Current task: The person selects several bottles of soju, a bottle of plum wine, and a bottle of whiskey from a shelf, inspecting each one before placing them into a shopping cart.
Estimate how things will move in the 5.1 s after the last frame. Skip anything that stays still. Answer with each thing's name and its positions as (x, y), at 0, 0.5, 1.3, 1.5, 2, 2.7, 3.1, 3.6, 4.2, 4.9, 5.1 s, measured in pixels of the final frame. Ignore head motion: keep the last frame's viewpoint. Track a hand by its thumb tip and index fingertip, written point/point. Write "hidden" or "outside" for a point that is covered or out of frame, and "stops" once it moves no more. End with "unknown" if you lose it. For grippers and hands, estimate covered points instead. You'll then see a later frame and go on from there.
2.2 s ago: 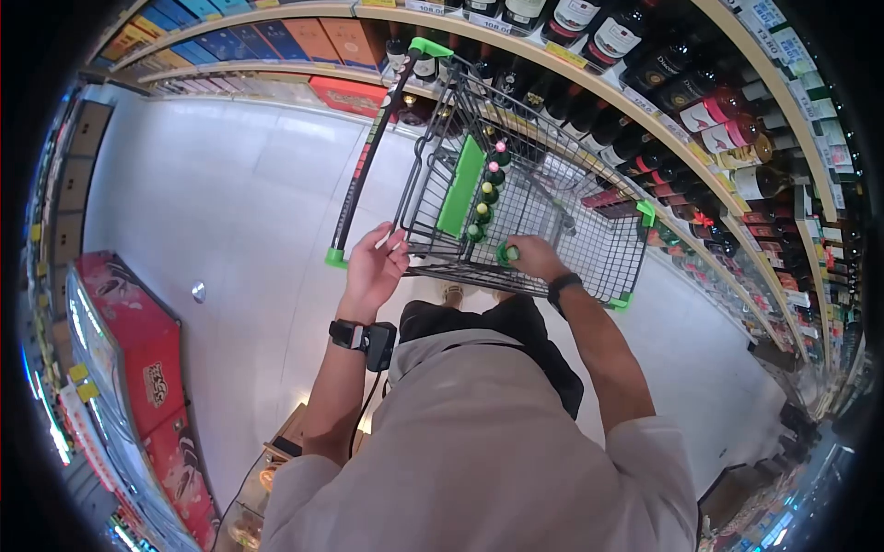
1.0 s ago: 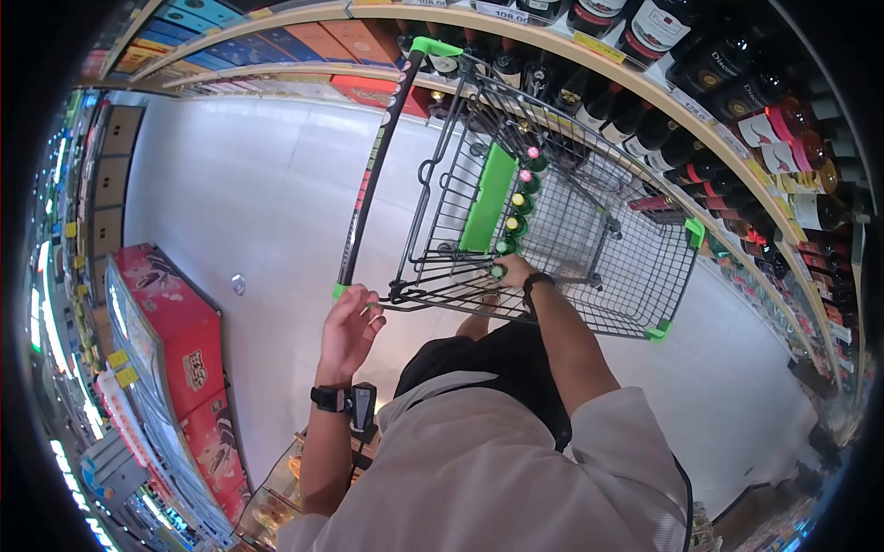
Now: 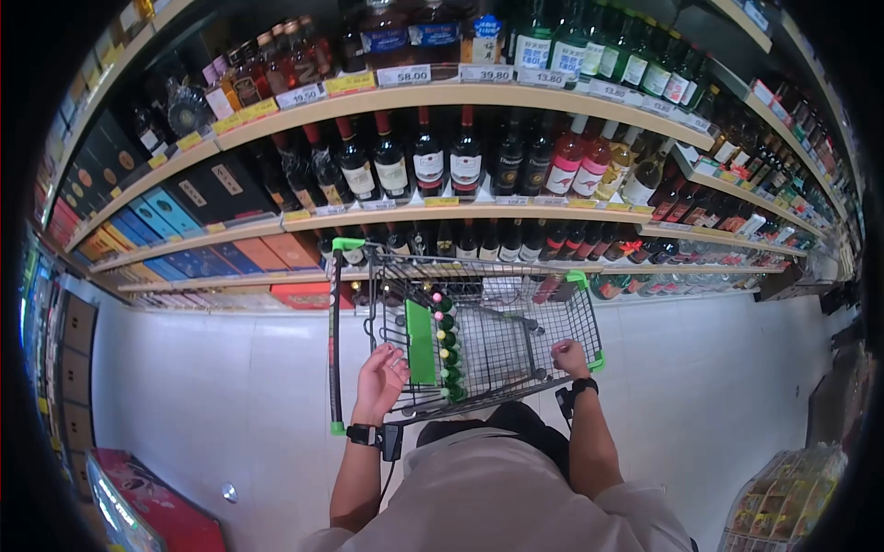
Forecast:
green soju bottle with purple cap: (569, 48) (569, 48) (569, 48) (569, 48) (567, 40) (633, 21) (620, 139) (561, 189) (479, 202) (442, 232) (433, 249)
left hand: (385, 349)/(390, 348) (425, 333)/(425, 325) (486, 284)/(488, 277) (490, 261)/(490, 252) (499, 258)/(499, 250) (477, 272)/(481, 262) (528, 204)/(544, 190) (560, 233)/(526, 203) (510, 261)/(437, 222) (484, 326)/(409, 257) (370, 320)/(429, 253)
right hand: (552, 351)/(553, 349) (576, 337)/(574, 339) (608, 97)/(611, 79) (595, 68)/(604, 49) (559, 54)/(583, 38) (626, 32)/(643, 10) (635, 154)/(620, 109) (600, 145)/(555, 138) (491, 132)/(468, 141) (437, 127)/(412, 154) (447, 116)/(405, 136)

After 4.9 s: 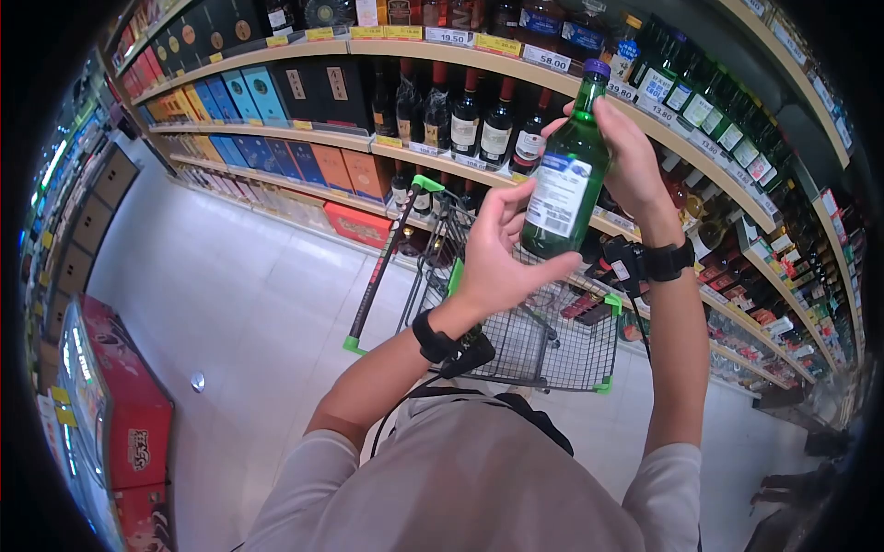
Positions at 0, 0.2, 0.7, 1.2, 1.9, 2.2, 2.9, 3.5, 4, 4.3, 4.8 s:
green soju bottle with purple cap: (568, 177) (562, 182) (548, 177) (541, 185) (517, 216) (515, 233) (495, 315) (513, 325) (522, 297) (515, 284) (505, 274)
left hand: (575, 262)/(535, 184) (501, 207)/(555, 186) (486, 191)/(539, 194) (480, 194)/(543, 204) (476, 194)/(516, 199) (484, 216)/(518, 226) (430, 299)/(442, 308) (406, 316)/(413, 319) (411, 313)/(414, 315) (425, 316)/(426, 319) (446, 325)/(446, 327)
right hand: (597, 99)/(567, 110) (614, 93)/(575, 93) (563, 94)/(557, 93) (549, 106)/(558, 108) (502, 213)/(533, 175) (509, 225)/(528, 191) (494, 313)/(499, 299) (515, 330)/(518, 324) (521, 299)/(523, 294) (514, 287)/(516, 283) (505, 277)/(506, 269)

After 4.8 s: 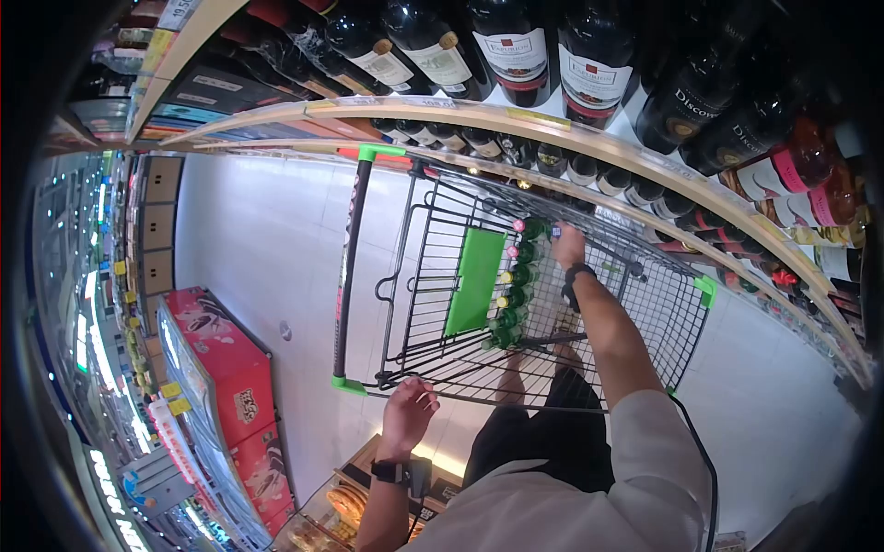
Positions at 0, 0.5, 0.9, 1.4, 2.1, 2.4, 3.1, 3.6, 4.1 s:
wire shopping cart with green trim: (532, 293) (532, 293) (532, 293) (535, 303) (535, 324) (531, 325) (485, 327) (412, 298) (369, 274)
green soju bottle with purple cap: (551, 235) (547, 238) (544, 251) stops
left hand: (413, 387)/(417, 384) (397, 376)/(404, 381) (375, 370)/(383, 374) (370, 368)/(384, 368) (406, 391)/(397, 367) (406, 396)/(398, 371) (365, 394)/(362, 371) (321, 358)/(320, 338) (292, 331)/(290, 312)
right hand: (552, 238)/(554, 225) (556, 248)/(562, 235) (561, 311)/(565, 309) (571, 381)/(579, 374) (614, 414)/(621, 402) (613, 409)/(620, 404) (577, 411)/(583, 406) (525, 393)/(536, 384) (469, 379)/(472, 364)

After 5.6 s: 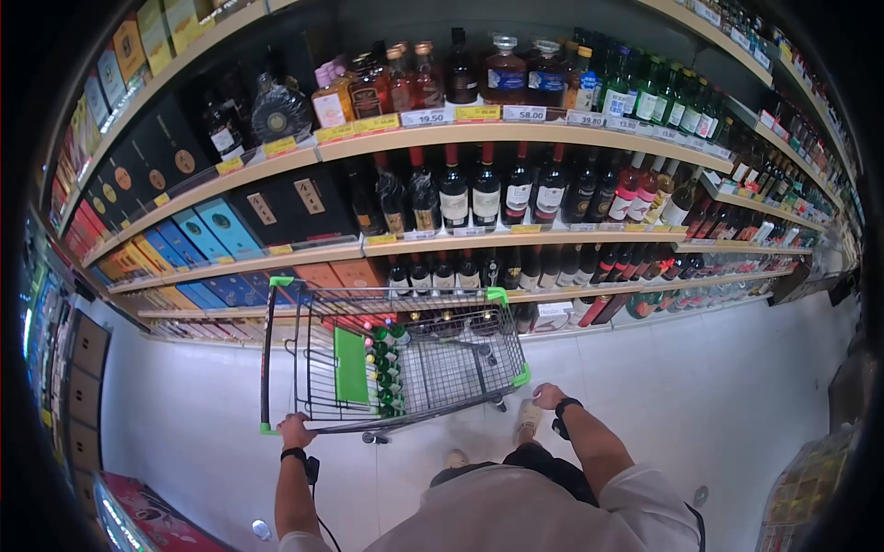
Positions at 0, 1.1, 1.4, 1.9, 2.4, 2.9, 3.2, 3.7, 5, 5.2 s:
green soju bottle with purple cap: (616, 91) (616, 91) (616, 91) (615, 84) (642, 72) (597, 123) (521, 169) (447, 196) (387, 238) (384, 240)
left hand: (316, 435)/(307, 421) (528, 253)/(525, 249) (547, 242)/(543, 239) (543, 249)/(537, 245) (536, 249)/(530, 245) (568, 213)/(543, 180) (546, 215)/(500, 178) (460, 243)/(426, 203) (373, 278)/(381, 244) (381, 285)/(373, 244)
right hand: (531, 402)/(533, 394) (634, 127)/(638, 115) (624, 103)/(637, 83) (608, 97)/(625, 79) (634, 75)/(651, 63) (603, 123)/(592, 110) (529, 158)/(516, 160) (458, 161)/(442, 167) (387, 190)/(375, 202) (381, 184)/(365, 196)

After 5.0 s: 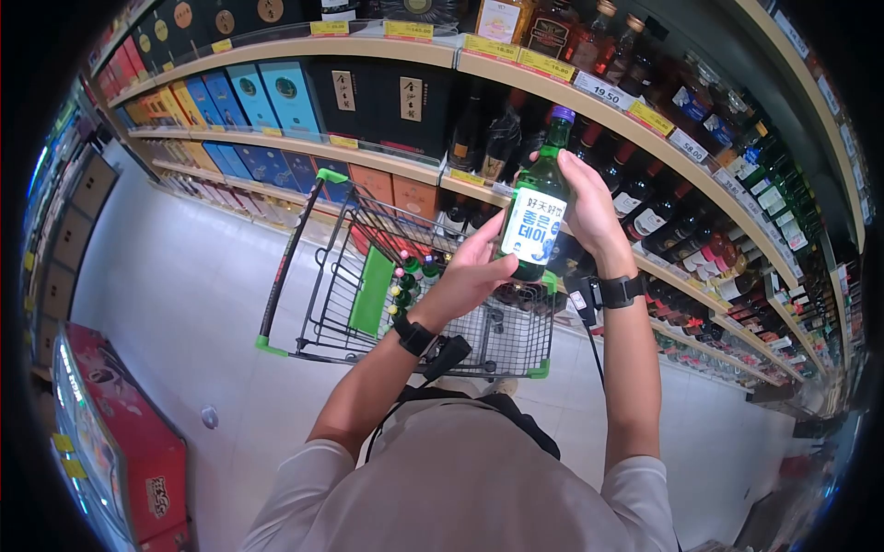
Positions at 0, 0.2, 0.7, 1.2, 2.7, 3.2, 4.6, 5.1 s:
green soju bottle with purple cap: (536, 207) (533, 208) (529, 205) (512, 188) (488, 251) (481, 282) (426, 280) (426, 284)
left hand: (518, 256)/(521, 208) (520, 266)/(510, 202) (478, 221)/(526, 215) (465, 205)/(515, 205) (454, 259)/(488, 265) (399, 305)/(409, 311) (351, 340)/(356, 343) (365, 318)/(371, 321)
right hand: (563, 154)/(535, 157) (564, 145)/(530, 144) (540, 142)/(550, 140) (527, 121)/(535, 118) (503, 195)/(504, 191) (488, 275)/(494, 265) (426, 283)/(427, 277) (449, 301)/(449, 295)

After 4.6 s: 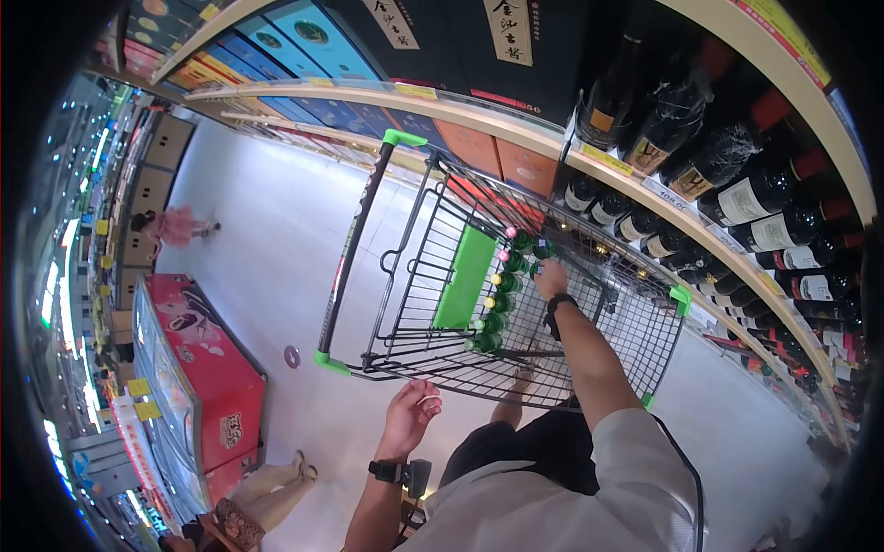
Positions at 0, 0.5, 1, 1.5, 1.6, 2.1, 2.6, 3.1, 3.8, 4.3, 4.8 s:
left hand: (419, 384)/(426, 387) (437, 369)/(445, 373) (516, 354)/(526, 357) (579, 361)/(585, 365) (591, 361)/(597, 365) (674, 378)/(677, 385) (736, 427)/(735, 434) (744, 445)/(744, 447) (753, 445)/(752, 447) (811, 463)/(811, 455) unknown
right hand: (535, 274)/(538, 265) (560, 304)/(561, 295) (646, 356)/(644, 350) (702, 395)/(701, 394) (719, 394)/(717, 394) (825, 394)/(818, 398) unknown

